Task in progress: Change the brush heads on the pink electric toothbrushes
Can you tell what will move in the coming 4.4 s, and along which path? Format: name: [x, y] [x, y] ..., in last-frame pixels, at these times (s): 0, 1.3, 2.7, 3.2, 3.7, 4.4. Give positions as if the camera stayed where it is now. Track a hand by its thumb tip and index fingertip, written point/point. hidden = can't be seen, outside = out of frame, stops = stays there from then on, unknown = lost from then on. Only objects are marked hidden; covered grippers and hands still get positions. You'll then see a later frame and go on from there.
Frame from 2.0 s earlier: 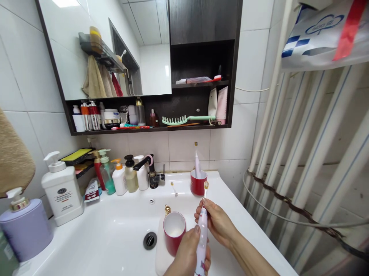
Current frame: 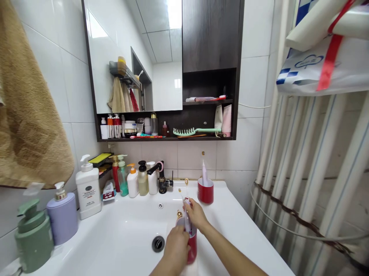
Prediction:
pink Hello Kitty electric toothbrush: [188, 222] [226, 179] stops
pink and blue electric toothbrush: [204, 174] [204, 174] [188, 233] [203, 236] [204, 235] [207, 239]
white brush head with yellow bristles: [182, 195] [223, 160] stops
white brush head with olive bristles: [203, 157] [203, 157] [190, 184] [208, 192] [209, 193] [215, 195]
right hand: [185, 202]/[184, 204] [227, 186]/[225, 179] [196, 207]/[190, 207] [205, 198]/[202, 203] [206, 199]/[204, 202] [214, 195]/[213, 198]

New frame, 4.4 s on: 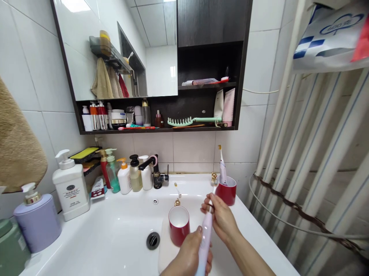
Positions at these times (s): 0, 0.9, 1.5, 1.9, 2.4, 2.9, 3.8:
pink and blue electric toothbrush: [205, 242] [195, 227] [187, 219] [197, 229] [208, 245] [207, 245] [205, 241]
white brush head with yellow bristles: [178, 189] [178, 189] [176, 185] [202, 188] [216, 200] [214, 200] [210, 199]
white brush head with olive bristles: [214, 192] [183, 189] stops
left hand: [198, 226]/[212, 248] [186, 214]/[197, 228] [178, 211]/[190, 223] [189, 218]/[200, 232] [201, 230]/[209, 248] [200, 229]/[208, 248] [199, 227]/[207, 245]
right hand: [213, 193]/[211, 196] [189, 190]/[188, 196] [175, 187]/[176, 186] [194, 188]/[193, 193] [212, 198]/[214, 204] [210, 200]/[213, 208] [207, 202]/[208, 211]

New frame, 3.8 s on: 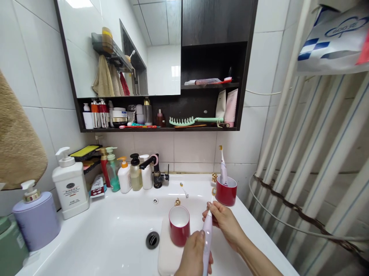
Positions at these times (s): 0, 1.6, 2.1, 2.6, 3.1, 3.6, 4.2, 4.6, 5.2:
pink Hello Kitty electric toothbrush: [224, 172] [224, 172] [224, 172] [224, 172] [224, 172] [224, 172] [232, 187] [198, 209] [175, 215]
pink and blue electric toothbrush: [206, 242] [187, 200] [202, 172] [206, 171] [203, 169] stops
red cup with gold ornament: [226, 191] [226, 191] [226, 191] [226, 191] [226, 191] [226, 191] [234, 210] [188, 235] [177, 247]
red cup with gold ornament: [179, 225] [192, 227] [210, 188] [211, 186] [207, 186] stops
white brush head with yellow bristles: [221, 153] [221, 153] [221, 153] [221, 153] [221, 153] [221, 153] [229, 161] [203, 182] [181, 183]
white brush head with yellow bristles: [212, 199] [184, 174] [197, 153] [202, 151] stops
left hand: [200, 227]/[208, 245] [188, 226]/[196, 222] [208, 189]/[212, 189] [206, 189]/[206, 175] [223, 193]/[194, 165] [184, 184]/[201, 215] [189, 225]/[192, 242] [180, 229]/[177, 217] [174, 224]/[169, 211]
right hand: [208, 202]/[209, 212] [187, 200]/[188, 199] [217, 197]/[215, 188] [223, 197]/[225, 183] [223, 194]/[225, 168] [214, 185]/[216, 204] [235, 209]/[236, 211] [193, 238]/[192, 237] [180, 236]/[175, 238]

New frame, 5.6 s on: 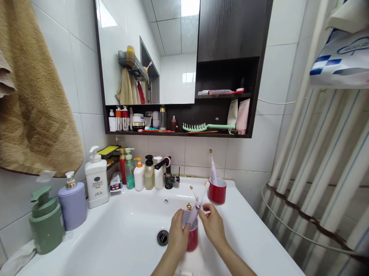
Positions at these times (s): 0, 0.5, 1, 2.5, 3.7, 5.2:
pink Hello Kitty electric toothbrush: [192, 218] [187, 214] [212, 236] [215, 247] [203, 224] [216, 244]
white brush head with yellow bristles: [204, 192] [188, 183] [211, 187] [234, 194] [190, 191] [190, 191]
white brush head with olive bristles: [194, 192] [194, 192] [194, 192] [194, 192] [195, 189] [223, 203]
left hand: [187, 225]/[182, 211] [187, 224]/[182, 207] [214, 235]/[220, 236] [222, 247]/[223, 255] [201, 217]/[207, 226] [214, 234]/[225, 247]
right hand: [199, 211]/[200, 209] [186, 202]/[185, 197] [213, 201]/[204, 198] [230, 195]/[225, 199] [194, 191]/[195, 190] [221, 204]/[220, 210]

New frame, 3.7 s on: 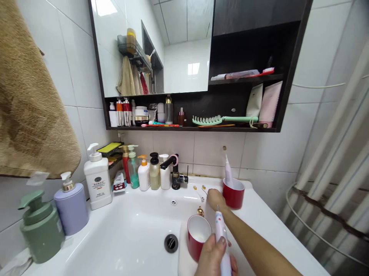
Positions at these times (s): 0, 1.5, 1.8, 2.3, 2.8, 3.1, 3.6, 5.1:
pink Hello Kitty electric toothbrush: [222, 242] [244, 273] [242, 272] [242, 272] [242, 271] [241, 270] [239, 270] [231, 263]
white brush head with olive bristles: [205, 191] [251, 215] [252, 215] [248, 212] [246, 213] [246, 212] [244, 210] [235, 199]
left hand: [221, 234]/[228, 244] [242, 260]/outside [240, 258]/[252, 274] [242, 259]/[251, 274] [240, 258]/[249, 271] [240, 256]/[247, 270] [239, 254]/[244, 265] [227, 240]/[236, 258]
right hand: [205, 193]/[206, 192] [245, 217]/[245, 224] [246, 216]/[245, 225] [242, 218]/[243, 229] [242, 219]/[244, 233] [242, 220]/[242, 235] [238, 221]/[235, 237] [236, 234]/[225, 227]

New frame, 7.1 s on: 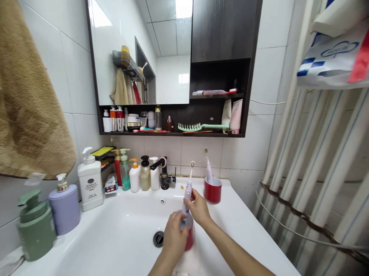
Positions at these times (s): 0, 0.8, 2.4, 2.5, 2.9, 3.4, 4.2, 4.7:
pink Hello Kitty electric toothbrush: [186, 205] [209, 211] [228, 175] stops
pink and blue electric toothbrush: [209, 173] [209, 173] [181, 210] [180, 210] [208, 226] [217, 228] [218, 235] [218, 235]
red cup with gold ornament: [187, 234] [210, 237] [231, 193] stops
red cup with gold ornament: [213, 190] [213, 190] [190, 243] [189, 243] [191, 239] [187, 229] stops
white brush head with yellow bristles: [206, 155] [206, 155] [177, 186] [175, 185] [215, 176] [229, 190] [228, 191] [229, 194]
white brush head with olive bristles: [191, 170] [209, 179] [228, 156] stops
right hand: [186, 199]/[186, 190] [207, 209]/[204, 202] [177, 208]/[176, 208] [177, 203]/[176, 205] [210, 196]/[205, 194] [221, 198]/[216, 201] [222, 198]/[221, 203] [222, 198]/[221, 202]

